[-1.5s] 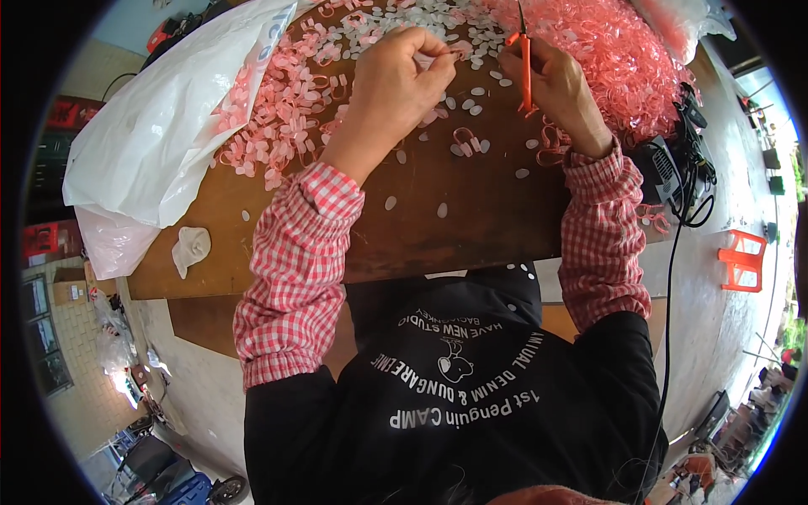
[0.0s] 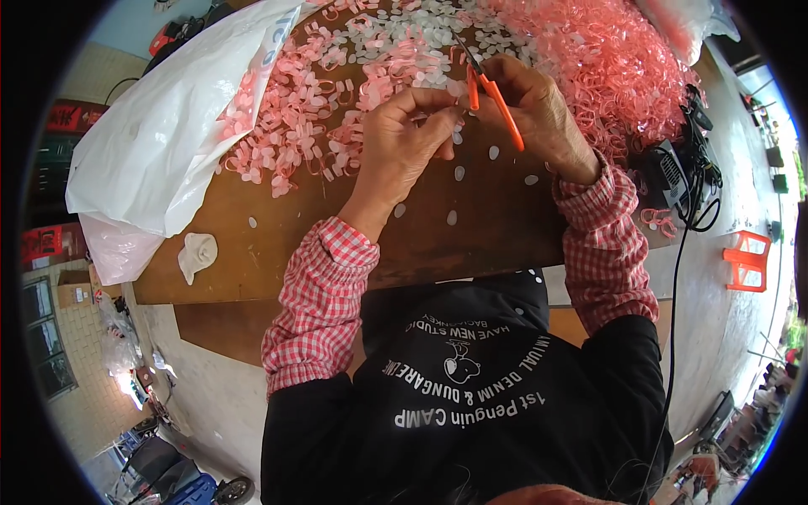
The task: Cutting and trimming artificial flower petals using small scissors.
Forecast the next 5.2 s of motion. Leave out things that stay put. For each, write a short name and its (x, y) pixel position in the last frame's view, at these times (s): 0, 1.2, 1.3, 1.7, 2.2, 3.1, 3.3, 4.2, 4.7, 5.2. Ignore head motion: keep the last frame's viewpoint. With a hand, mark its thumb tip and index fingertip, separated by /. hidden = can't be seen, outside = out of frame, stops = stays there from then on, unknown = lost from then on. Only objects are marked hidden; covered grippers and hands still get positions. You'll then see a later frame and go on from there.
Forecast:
orange-handled scissors: (481, 81) (454, 100) (454, 101) (455, 108) (452, 104) (457, 111) (484, 74) (525, 51) (481, 75) (463, 103)
small pink plastic petal piece: (462, 110) (429, 83) (429, 83) (426, 84) (423, 82) (426, 87) (446, 96) hidden hidden hidden
small pink plastic petal piece: hidden hidden hidden hidden hidden hidden hidden hidden (452, 94) (422, 75)
left hand: (455, 111)/(457, 109) (436, 96)/(429, 93) (436, 96)/(429, 93) (432, 98)/(425, 98) (433, 104)/(424, 105) (431, 104)/(421, 104) (438, 106)/(440, 108) (440, 105)/(436, 112) (448, 108)/(457, 109) (417, 90)/(429, 89)
right hand: (467, 103)/(470, 81) (464, 111)/(471, 91) (464, 112)/(471, 93) (465, 121)/(472, 106) (461, 117)/(471, 91) (459, 120)/(481, 115) (461, 100)/(462, 84) (499, 70)/(493, 72) (459, 102)/(458, 88) (441, 146)/(472, 81)

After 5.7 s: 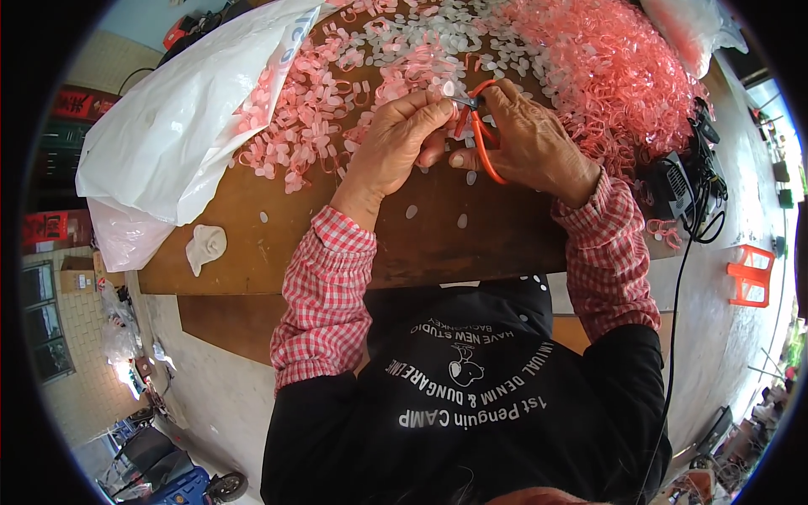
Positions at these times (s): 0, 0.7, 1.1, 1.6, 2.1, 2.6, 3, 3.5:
orange-handled scissors: (476, 115) (470, 121) (468, 119) (464, 119) (467, 123) (496, 87) (479, 92) hidden
small pink plastic petal piece: (446, 91) (440, 96) (441, 94) (436, 92) (437, 94) (457, 102) (462, 110) hidden
left hand: (447, 103)/(455, 119) (438, 103)/(447, 118) (436, 101)/(435, 121) (435, 101)/(446, 120) (429, 100)/(438, 120) (453, 103)/(449, 111) (465, 123)/(460, 118) (457, 117)/(464, 79)
right hand: (461, 157)/(482, 90) (455, 164)/(481, 102) (451, 149)/(480, 100) (450, 143)/(486, 116) (447, 148)/(487, 132) (456, 117)/(471, 99) (471, 112)/(484, 101) (523, 52)/(528, 44)

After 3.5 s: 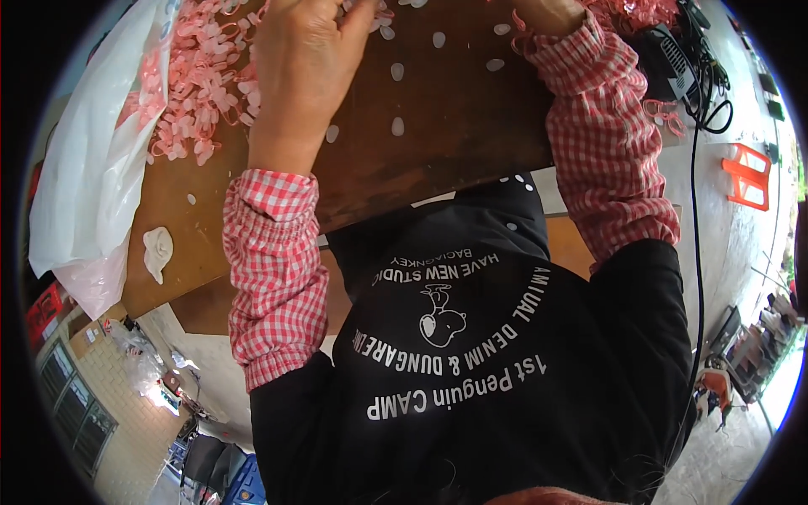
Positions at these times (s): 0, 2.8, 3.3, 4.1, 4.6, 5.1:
left hand: (364, 7)/outside (509, 238)/(507, 229) (504, 232)/(500, 230) outside outside outside

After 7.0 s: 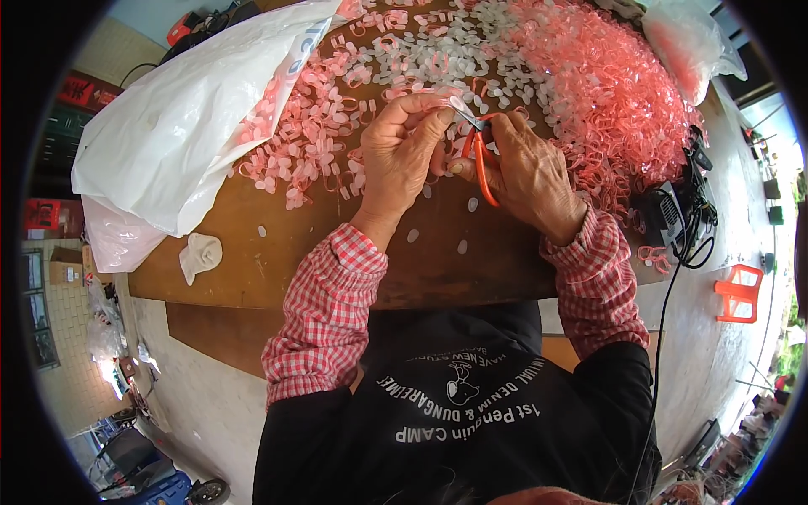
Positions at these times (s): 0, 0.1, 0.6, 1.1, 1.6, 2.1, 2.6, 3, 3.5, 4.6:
orange-handled scissors: (478, 135) (479, 135) (481, 134) (517, 111) (511, 112) (520, 106) (511, 110) (483, 139) (480, 139) (498, 123)
small pink plastic petal piece: (452, 102) (453, 102) (450, 102) (467, 125) (463, 126) (474, 130) (480, 131) (449, 106) (455, 106) (473, 131)
left hand: (447, 113)/(445, 105) (448, 115)/(446, 106) (450, 114)/(444, 104) (453, 116)/(459, 114) (450, 120)/(459, 119) (461, 131)/(457, 131) (462, 129)/(463, 119) (437, 113)/(442, 105) (445, 116)/(449, 108) (473, 148)/(469, 128)
right hand: (458, 165)/(498, 137) (460, 164)/(498, 139) (469, 151)/(503, 161) (480, 131)/(487, 121) (478, 133)/(482, 125) (514, 113)/(526, 105) (480, 140)/(516, 121) (465, 176)/(495, 124) (456, 179)/(491, 132) (485, 140)/(494, 126)

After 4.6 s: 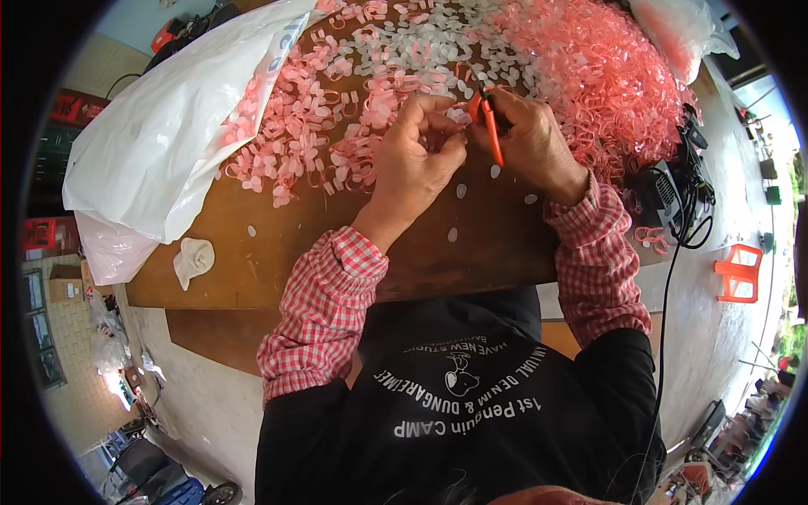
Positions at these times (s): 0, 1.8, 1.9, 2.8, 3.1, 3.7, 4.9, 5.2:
orange-handled scissors: (485, 107) (465, 114) (467, 114) (507, 96) (488, 100) (506, 89) (466, 108) (472, 112)
small pink plastic petal piece: (460, 116) (437, 81) (440, 83) (450, 87) (471, 112) (446, 88) (438, 87) (451, 78)
left hand: (460, 134)/(454, 114) (428, 87)/(437, 78) (431, 88)/(440, 80) (444, 97)/(447, 89) (472, 124)/(471, 108) (440, 98)/(451, 85) (437, 97)/(439, 100) (439, 89)/(448, 90)
right hand: (472, 125)/(481, 110) (449, 157)/(479, 100) (449, 156)/(479, 100) (472, 123)/(482, 111) (478, 110)/(489, 99) (491, 112)/(510, 88) (472, 122)/(486, 98) (468, 123)/(484, 102)

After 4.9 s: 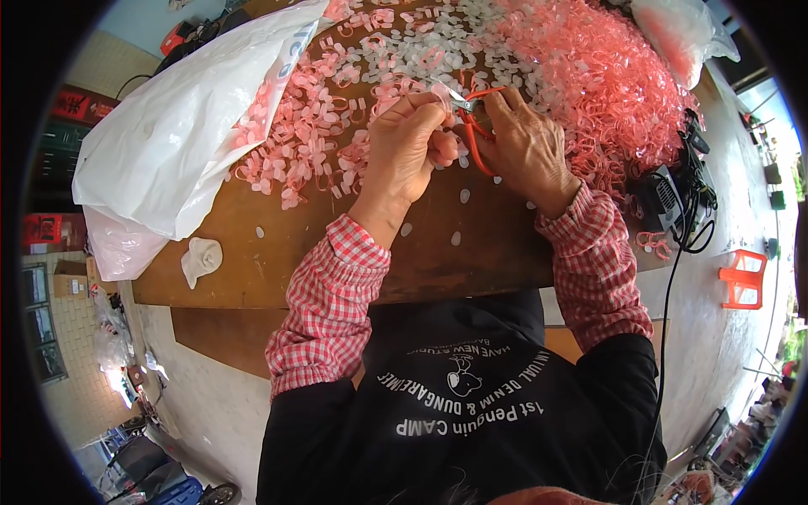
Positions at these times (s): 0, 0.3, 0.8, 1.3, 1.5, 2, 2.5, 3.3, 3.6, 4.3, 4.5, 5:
orange-handled scissors: (468, 115) (474, 118) (476, 121) (480, 127) (479, 126) (481, 123) (480, 121) (492, 107) (495, 116) stops
small pink plastic petal piece: (441, 95) (453, 86) (458, 90) (462, 99) (461, 96) (462, 96) (462, 95) (462, 115) (466, 121) (473, 126) stops
left hand: (440, 104)/(442, 107) (441, 96)/(450, 97) (446, 99)/(453, 109) (453, 111)/(462, 119) (453, 109)/(461, 119) (452, 106)/(462, 118) (453, 105)/(457, 118) (456, 112)/(449, 115) (458, 130)/(450, 124) (465, 142)/(463, 136) stops
right hand: (474, 129)/(488, 105) (470, 129)/(485, 109) (470, 131)/(489, 112) (463, 153)/(485, 117) (461, 146)/(487, 118) (473, 131)/(494, 114) (470, 131)/(497, 122) (470, 129)/(492, 95) (475, 130)/(489, 108) (487, 128)/(495, 114) (487, 129)/(494, 114) (489, 134)/(498, 119)

